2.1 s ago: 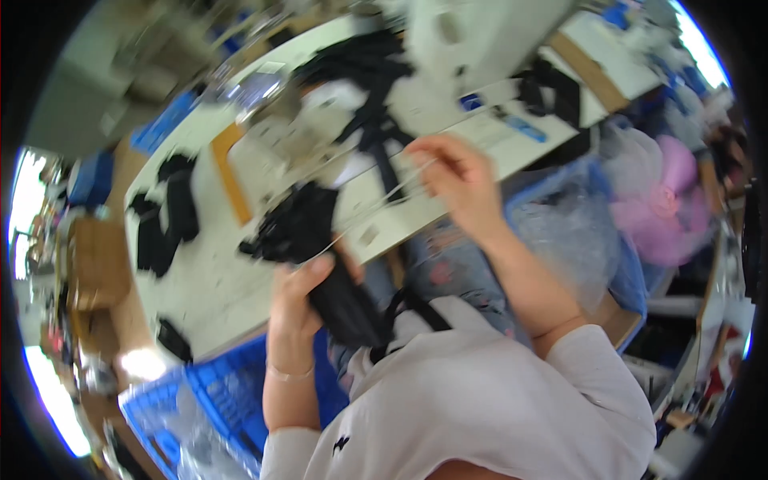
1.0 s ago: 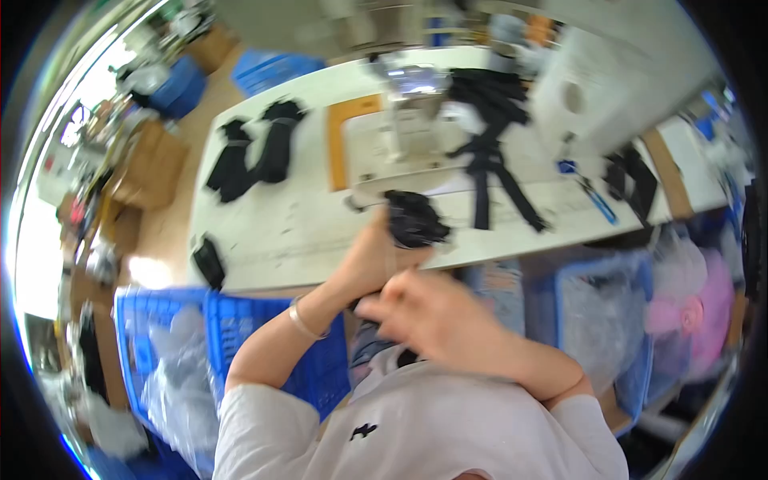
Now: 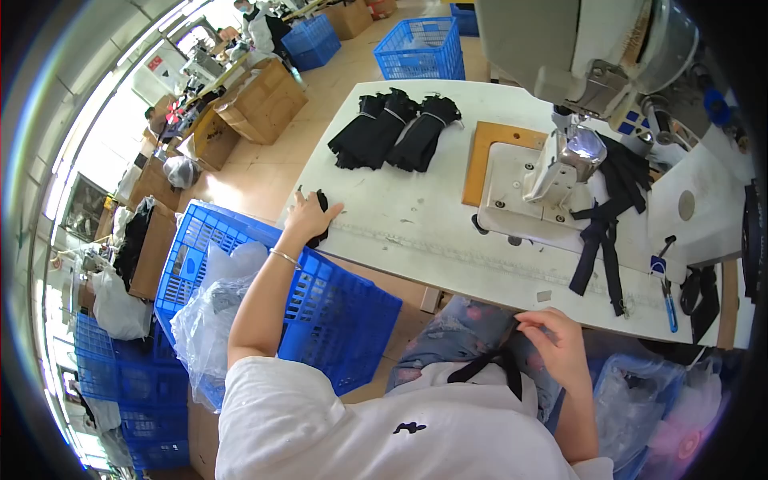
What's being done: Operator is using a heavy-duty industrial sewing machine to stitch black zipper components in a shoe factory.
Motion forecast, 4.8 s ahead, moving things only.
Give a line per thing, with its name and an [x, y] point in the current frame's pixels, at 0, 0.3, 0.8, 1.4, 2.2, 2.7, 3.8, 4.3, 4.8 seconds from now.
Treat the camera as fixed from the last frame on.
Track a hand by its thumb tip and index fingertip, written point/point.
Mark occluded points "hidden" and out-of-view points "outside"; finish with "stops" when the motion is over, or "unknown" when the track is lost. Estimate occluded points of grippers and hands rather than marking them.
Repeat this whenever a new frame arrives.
stack of black fabric strips: [318, 221] [447, 219] [494, 236] [518, 242] stops
black zipper: [588, 258] [588, 258] [588, 258] [588, 258] [594, 252] [544, 305] [561, 304] [559, 290] [588, 306]
black fabric strip: hidden hidden hidden hidden hidden hidden [549, 249] [540, 268] hidden
left hand: [336, 204]/[311, 194] [444, 226]/[439, 201] [475, 212]/[469, 192] [523, 285]/[528, 245] [603, 267]/[597, 255] [561, 310]/[558, 309] [549, 228]/[546, 225] [542, 244]/[544, 235] [566, 268]/[572, 257]
right hand: [529, 330]/[525, 318] [511, 325]/[505, 315] [570, 309]/[566, 299] [588, 242]/[591, 245] [610, 284]/[606, 281] [564, 334]/[565, 323] [571, 289]/[574, 292] [587, 258]/[582, 255] [612, 279]/[609, 275]

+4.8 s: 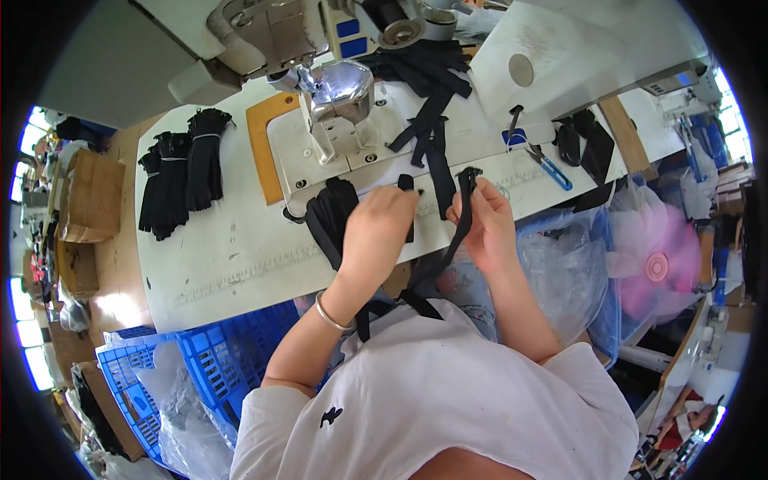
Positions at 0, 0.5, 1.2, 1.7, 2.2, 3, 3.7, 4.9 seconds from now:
black zipper: [461, 226] [415, 233] [389, 234] [361, 226] [383, 218] [344, 174] [341, 167] [335, 147]
left hand: [412, 207]/[414, 194] [384, 197]/[386, 177] [348, 194]/[347, 173] [330, 189]/[330, 172] [350, 188]/[343, 168] [305, 101]/[306, 97] [323, 134]/[316, 128] [299, 88]/[295, 95]
right hand: [470, 192]/[465, 190] [414, 211]/[413, 206] [385, 207]/[392, 189] [374, 211]/[379, 201] [381, 198]/[379, 191] [335, 119]/[337, 126] [348, 170]/[354, 174] [345, 131]/[343, 140]

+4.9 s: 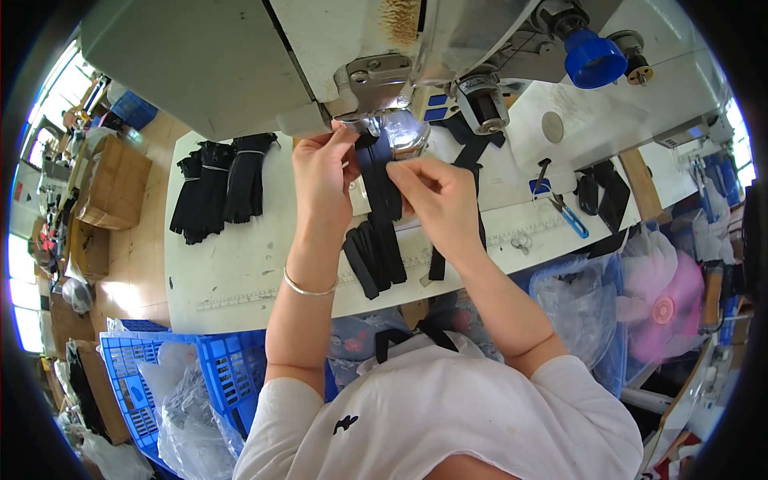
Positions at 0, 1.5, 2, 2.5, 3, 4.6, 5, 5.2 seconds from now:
black zipper: [380, 186] [282, 255] stops
black zipper: [476, 204] [478, 244] [440, 290] [469, 308] [449, 305] [440, 274] [398, 225] [394, 221]
black fabric strip: [437, 264] [437, 264] [437, 264] [437, 264] [490, 259] hidden hidden hidden
left hand: [353, 127]/[350, 134] [468, 258]/[466, 231] [449, 299]/[438, 286] [455, 254]/[441, 236] [437, 235]/[433, 241] [409, 224]/[408, 207] [364, 152]/[368, 143] [359, 140]/[362, 133]
right hand: [394, 175]/[390, 181] [490, 256]/[493, 212] [450, 303]/[450, 298] [473, 296]/[477, 295] [448, 304]/[448, 295] [432, 241]/[432, 244] [389, 182]/[396, 188] [384, 167]/[388, 172]

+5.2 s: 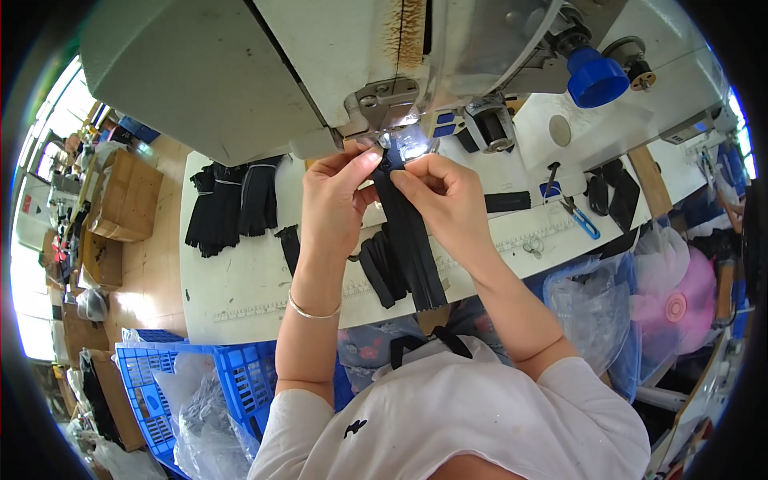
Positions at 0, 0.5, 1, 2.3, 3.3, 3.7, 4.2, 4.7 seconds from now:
black zipper: [409, 234] [401, 228] [398, 223] [363, 178] [309, 262] stops
black zipper: [505, 202] [505, 202] [505, 202] [472, 205] [404, 270] [416, 296] [428, 329] [457, 300]
loose pile of black zippers: [476, 125] [476, 125] [476, 125] [476, 125] [468, 117] [443, 133] [474, 171] [474, 171]
left hand: [371, 154]/[373, 147] [390, 189]/[382, 186] [385, 201]/[385, 208] [325, 136]/[328, 139] [394, 271]/[383, 275] [371, 282]/[369, 289] [413, 321]/[409, 317] [438, 294]/[432, 279]
right hand: [397, 181]/[401, 185] [403, 206]/[408, 204] [409, 239]/[408, 240] [484, 212]/[484, 202] [438, 150]/[446, 100] [443, 163]/[448, 137] [532, 246]/[538, 226] [460, 303]/[459, 294]

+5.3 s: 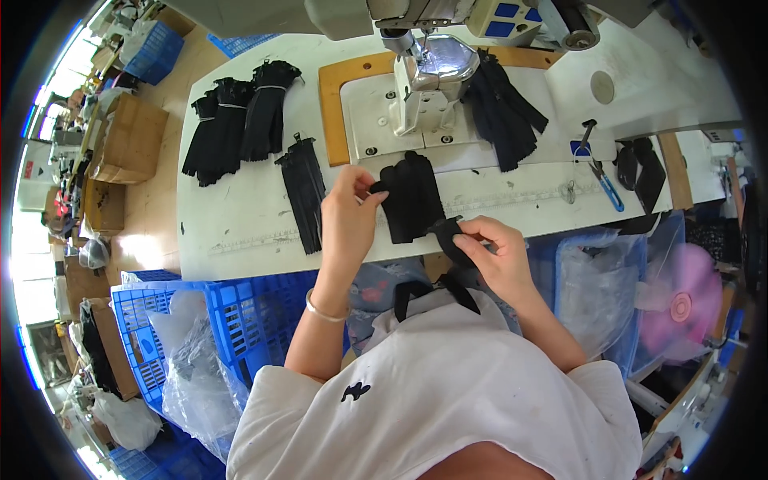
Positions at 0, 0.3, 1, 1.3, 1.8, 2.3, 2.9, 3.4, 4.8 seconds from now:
black zipper: [454, 241] [437, 227] [458, 237] [458, 238] [448, 199] [428, 149] [425, 143] [425, 150] [356, 122]
left hand: [382, 195]/[372, 182] [409, 191]/[418, 177] [437, 210]/[434, 187] [436, 207]/[433, 190] [416, 140]/[410, 132] [393, 63]/[397, 68] [418, 125]/[398, 112] [411, 128]/[406, 132] [335, 93]/[334, 101]
right hand: [459, 240]/[460, 232] [442, 226]/[445, 215] [456, 219]/[457, 215] [454, 216]/[456, 214] [437, 164]/[441, 171] [424, 90]/[426, 103] [428, 159]/[429, 156] [431, 167]/[433, 167] [497, 109]/[509, 103]

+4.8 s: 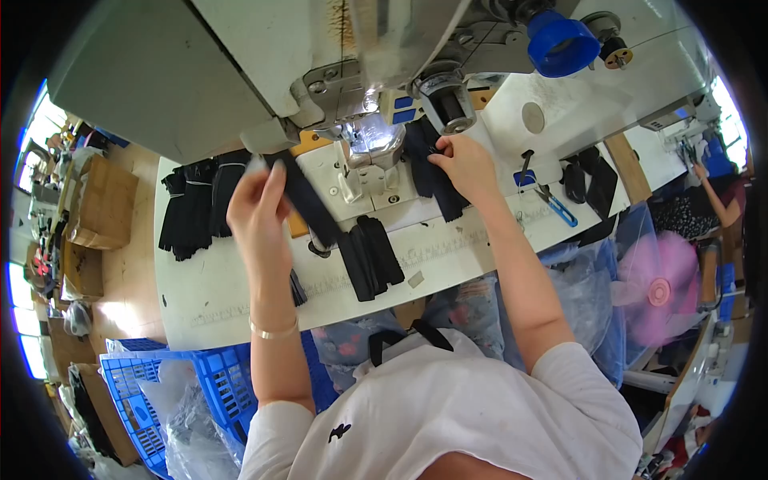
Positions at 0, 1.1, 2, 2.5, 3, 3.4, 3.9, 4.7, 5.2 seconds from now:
black zipper: [305, 199] [260, 268] stops
black zipper: [432, 162] [424, 289] [376, 263] [393, 282] [393, 278] [384, 243] [377, 221] [353, 232] [368, 212]
left hand: [284, 171]/[285, 179] [410, 277]/[402, 275] [338, 244]/[339, 235] [360, 255]/[352, 235] [358, 250]/[350, 237] [343, 186]/[338, 179] [332, 141]/[333, 150] [316, 193]/[320, 198] [349, 186]/[351, 193]
right hand: [437, 158]/[447, 149] [440, 300]/[450, 297] [386, 279]/[385, 269] [382, 267]/[385, 256] [384, 261]/[384, 253] [370, 212]/[377, 213] [362, 172]/[366, 179] [357, 227]/[367, 223] [377, 217]/[382, 220]

